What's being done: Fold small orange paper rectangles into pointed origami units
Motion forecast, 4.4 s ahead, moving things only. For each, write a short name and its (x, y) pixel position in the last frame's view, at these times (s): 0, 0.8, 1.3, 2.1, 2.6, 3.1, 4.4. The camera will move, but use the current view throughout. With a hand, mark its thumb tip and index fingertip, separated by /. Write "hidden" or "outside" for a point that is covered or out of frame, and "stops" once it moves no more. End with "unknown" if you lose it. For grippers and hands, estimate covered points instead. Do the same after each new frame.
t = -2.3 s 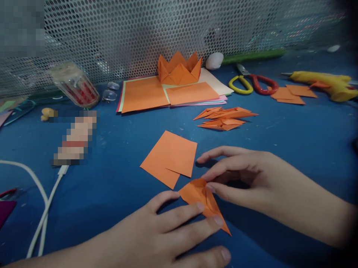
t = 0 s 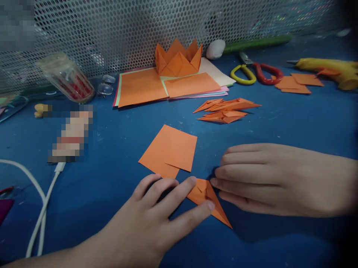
orange folded origami unit: (207, 197) (204, 186) (205, 183) (202, 177) stops
left hand: outside/(211, 204) (188, 261)/(195, 189) (199, 254)/(197, 189) (204, 249)/(197, 197) (205, 252)/(199, 198) (208, 262)/(201, 198) (205, 265)/(202, 195)
right hand: (219, 187)/(222, 200) (232, 182)/(210, 188) (239, 190)/(214, 197) (206, 181)/(220, 199) (210, 178)/(223, 194) (204, 176)/(218, 192) (202, 178)/(221, 195)

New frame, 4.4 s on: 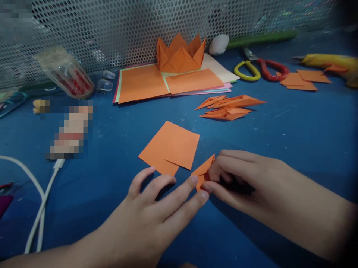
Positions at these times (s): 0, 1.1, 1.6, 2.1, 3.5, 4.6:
left hand: (206, 264)/(203, 194) (208, 259)/(199, 197) (207, 255)/(200, 194) (206, 256)/(200, 194) (205, 250)/(201, 197) (205, 249)/(199, 197)

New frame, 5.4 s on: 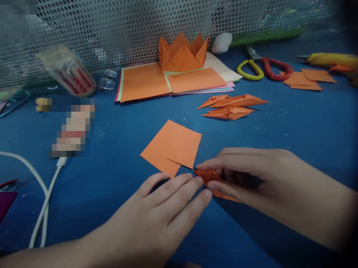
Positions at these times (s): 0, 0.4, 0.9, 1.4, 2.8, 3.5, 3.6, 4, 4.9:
orange folded origami unit: (211, 181) (217, 192) (215, 193) (217, 193) (215, 194) (218, 194) (218, 195) (220, 194) (211, 195)
left hand: (211, 264)/(206, 194) (213, 262)/(207, 199) (191, 220)/(210, 205) (183, 221)/(213, 204) (183, 214)/(207, 198) (202, 260)/(208, 203) (204, 264)/(209, 203) (209, 264)/(212, 205) (184, 230)/(210, 202)
right hand: (195, 186)/(197, 174) (205, 169)/(196, 184) (206, 171)/(200, 185) (207, 172)/(205, 187) (219, 190)/(209, 204) (230, 193)/(217, 196) unknown

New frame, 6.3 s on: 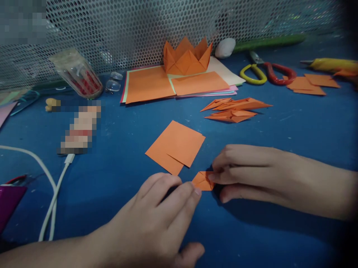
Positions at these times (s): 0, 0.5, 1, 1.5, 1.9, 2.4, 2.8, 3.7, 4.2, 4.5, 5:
orange folded origami unit: (204, 181) (206, 181) (200, 181) (201, 180) (198, 181) (199, 181) (202, 181) (202, 182) (199, 187) (196, 192) (199, 194)
left hand: (203, 226)/(199, 193) (203, 206)/(202, 192) (196, 186)/(197, 197) (184, 185)/(187, 197) (175, 187)/(183, 199) (177, 181)/(191, 197) (186, 205)/(189, 212) (172, 199)/(192, 205) (172, 204)/(181, 220) (175, 188)/(183, 201) (176, 185)/(182, 196)
right hand: (218, 189)/(214, 192) (235, 193)/(216, 201) (212, 178)/(206, 192) (200, 180)/(211, 191) (194, 173)/(210, 188) (199, 176)/(209, 180) (203, 174)/(204, 184) (206, 178)/(197, 185) (199, 182)/(202, 191) (200, 187)/(199, 200) (198, 183)/(197, 197)

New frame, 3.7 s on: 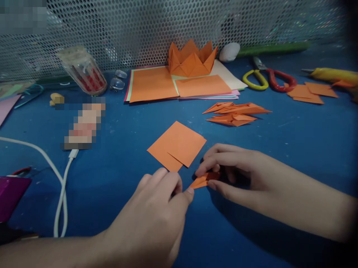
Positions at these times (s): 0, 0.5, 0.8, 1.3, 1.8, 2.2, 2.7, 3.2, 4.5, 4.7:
orange folded origami unit: (202, 181) (199, 186) (196, 190) (199, 192) (196, 189) (198, 190) (202, 191) (202, 190) (203, 190) (206, 191)
left hand: (172, 196)/(191, 202) (172, 200)/(180, 216) (175, 185)/(183, 198) (177, 183)/(182, 193) (174, 184)/(182, 203) (174, 203)/(185, 210) (178, 201)/(180, 223) (206, 217)/(204, 199) (178, 190)/(187, 203) unknown
right hand: (205, 177)/(197, 183) (199, 180)/(201, 189) (200, 185)/(198, 197) (198, 181)/(196, 195) (218, 193)/(203, 201) (216, 203)/(201, 209) (210, 186)/(210, 199) (219, 203)/(215, 215) (217, 199)/(201, 196) (219, 201)/(212, 201)

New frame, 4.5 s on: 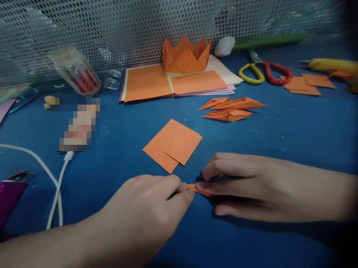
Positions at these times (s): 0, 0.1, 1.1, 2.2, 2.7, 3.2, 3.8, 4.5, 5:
orange folded origami unit: (196, 188) (199, 189) (202, 187) (227, 126) (247, 130) stops
small orange paper sheet: (178, 141) (178, 141) (178, 141) (177, 142) (179, 143) (194, 183) (189, 175) (194, 181) (193, 180)
right hand: (210, 197)/(196, 194) (212, 198)/(207, 199) (205, 183)/(213, 196) (228, 117)/(244, 138) (248, 123)/(285, 125) (194, 176)/(189, 177) (193, 175)/(181, 167) (206, 172)/(194, 185) (210, 166)/(192, 178)

